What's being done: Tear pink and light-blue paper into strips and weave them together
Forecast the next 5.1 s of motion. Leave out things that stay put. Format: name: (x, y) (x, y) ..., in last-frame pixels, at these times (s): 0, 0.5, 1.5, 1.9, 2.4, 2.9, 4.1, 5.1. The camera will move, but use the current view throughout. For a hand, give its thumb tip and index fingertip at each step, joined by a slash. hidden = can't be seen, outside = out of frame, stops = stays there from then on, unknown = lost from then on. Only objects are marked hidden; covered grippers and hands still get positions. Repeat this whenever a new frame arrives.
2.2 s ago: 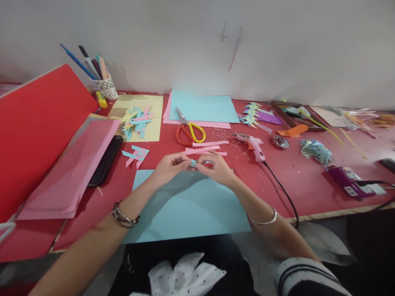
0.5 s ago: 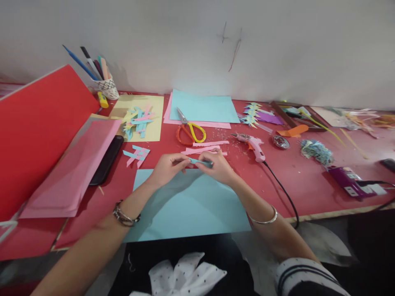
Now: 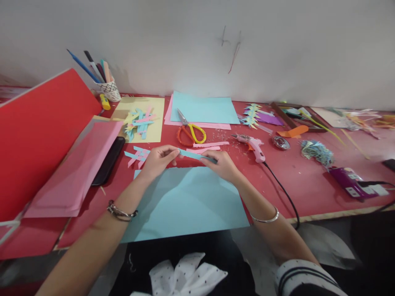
light-blue paper strip: (194, 155) (191, 148) (193, 144) (192, 144) (201, 144) stops
light-blue paper sheet: (186, 203) (186, 203) (186, 203) (186, 203) (187, 207) (183, 213) (187, 187) (183, 185)
left hand: (180, 151)/(181, 155) (170, 145)/(173, 149) (168, 143)/(170, 147) (169, 144)/(171, 148) (186, 173)/(182, 166) (181, 172)/(186, 174) (166, 210)/(168, 210) (166, 201)/(160, 209)
right hand: (201, 159)/(200, 162) (209, 150)/(210, 156) (218, 143)/(220, 151) (219, 148)/(220, 151) (226, 144)/(229, 151) (196, 186)/(197, 183) (200, 206)/(200, 210) (192, 197)/(200, 205)

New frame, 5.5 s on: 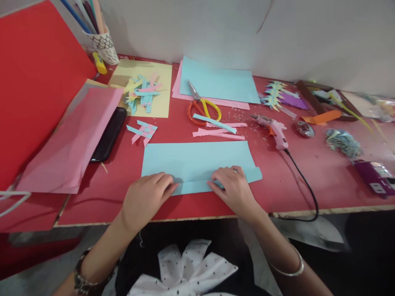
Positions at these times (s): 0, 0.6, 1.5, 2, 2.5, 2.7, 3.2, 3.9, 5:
left hand: (176, 182)/(166, 190) (166, 186)/(151, 192) (153, 185)/(134, 202) (157, 192)/(160, 185) (172, 224)/(173, 194) (162, 224)/(167, 193) (167, 224)/(167, 191) (232, 225)/(226, 188) (178, 222)/(188, 189)
right hand: (209, 179)/(213, 185) (211, 177)/(214, 186) (179, 183)/(183, 189) (179, 182)/(182, 185) (178, 182)/(182, 185) (181, 183)/(185, 186) (216, 182)/(220, 185) (228, 181)/(231, 182) (252, 174)/(252, 181)

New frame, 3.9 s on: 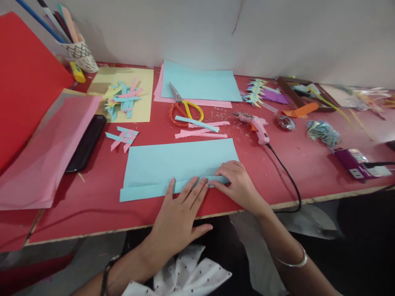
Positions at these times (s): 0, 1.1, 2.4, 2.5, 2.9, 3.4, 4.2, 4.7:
light-blue paper sheet: (183, 168) (183, 166) (184, 166) (184, 166) (185, 163) (185, 171) (179, 171) (173, 171)
left hand: (216, 223)/(210, 187) (163, 226)/(171, 191) (156, 214)/(159, 188) (166, 203)/(170, 183) (184, 179)/(183, 184) (177, 177)/(173, 187) (157, 171)/(156, 182) (176, 171)/(169, 181)
right hand: (211, 179)/(216, 181) (235, 171)/(237, 177) (240, 192)/(234, 177) (230, 189)/(224, 178) (197, 179)/(198, 182) (201, 177)/(201, 183) (215, 177)/(211, 170) (189, 174)/(199, 181)

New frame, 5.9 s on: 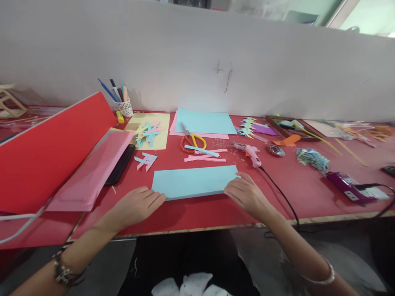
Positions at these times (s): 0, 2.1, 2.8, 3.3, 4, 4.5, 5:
light-blue paper sheet: (194, 182) (179, 190) (184, 188) (194, 184) (192, 184) (190, 187) (182, 180)
pink glue gun: (251, 152) (270, 151) (260, 150) stops
left hand: (156, 196)/(162, 199) (145, 210)/(143, 223) (160, 207)/(159, 219) (168, 200)/(166, 205) unknown
right hand: (230, 189)/(227, 195) (270, 161)/(272, 155) (224, 185)/(218, 173) (190, 194)/(189, 199) (244, 176)/(243, 185) (222, 181)/(218, 177) (200, 180)/(204, 188)

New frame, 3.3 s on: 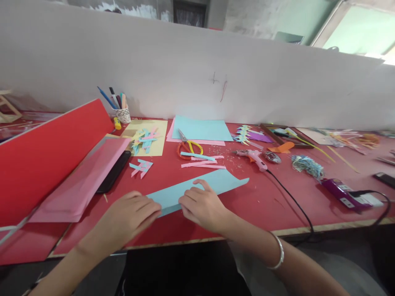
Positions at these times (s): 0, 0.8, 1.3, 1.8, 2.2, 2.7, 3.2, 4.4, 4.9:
light-blue paper sheet: (188, 192) (186, 192) (184, 195) (176, 187) (185, 188) (183, 210) (200, 212) (211, 229) (211, 232)
right hand: (184, 202)/(183, 207) (239, 182)/(238, 192) (217, 188)/(212, 183) (195, 187)/(199, 196) (205, 189)/(209, 196) (225, 176)/(217, 180) (200, 170)/(198, 175) (195, 164)/(196, 172) (197, 165)/(199, 173)

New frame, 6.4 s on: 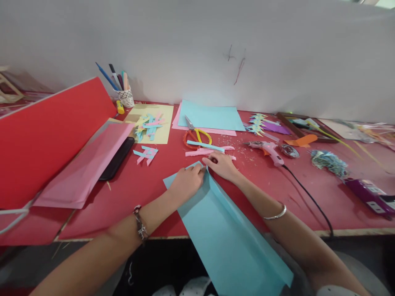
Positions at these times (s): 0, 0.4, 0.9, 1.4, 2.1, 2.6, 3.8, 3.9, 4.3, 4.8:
light-blue paper sheet: (225, 230) (220, 230) (221, 232) (209, 221) (207, 215) stops
left hand: (199, 176)/(201, 173) (203, 180)/(203, 170) (208, 194)/(211, 179) (193, 193)/(186, 176) (194, 196)/(190, 178) (194, 196)/(198, 181) (206, 199)/(202, 181) (207, 200)/(201, 181) (209, 201)/(201, 179) (211, 201)/(207, 182)
right hand: (203, 159)/(210, 167) (208, 167)/(214, 178) (219, 167)/(226, 176) (205, 183)/(209, 186) (192, 174)/(199, 178) (200, 179)/(206, 181) (198, 174)/(206, 182) (199, 175)/(209, 182) (202, 175)/(211, 183) (204, 177)/(218, 180)

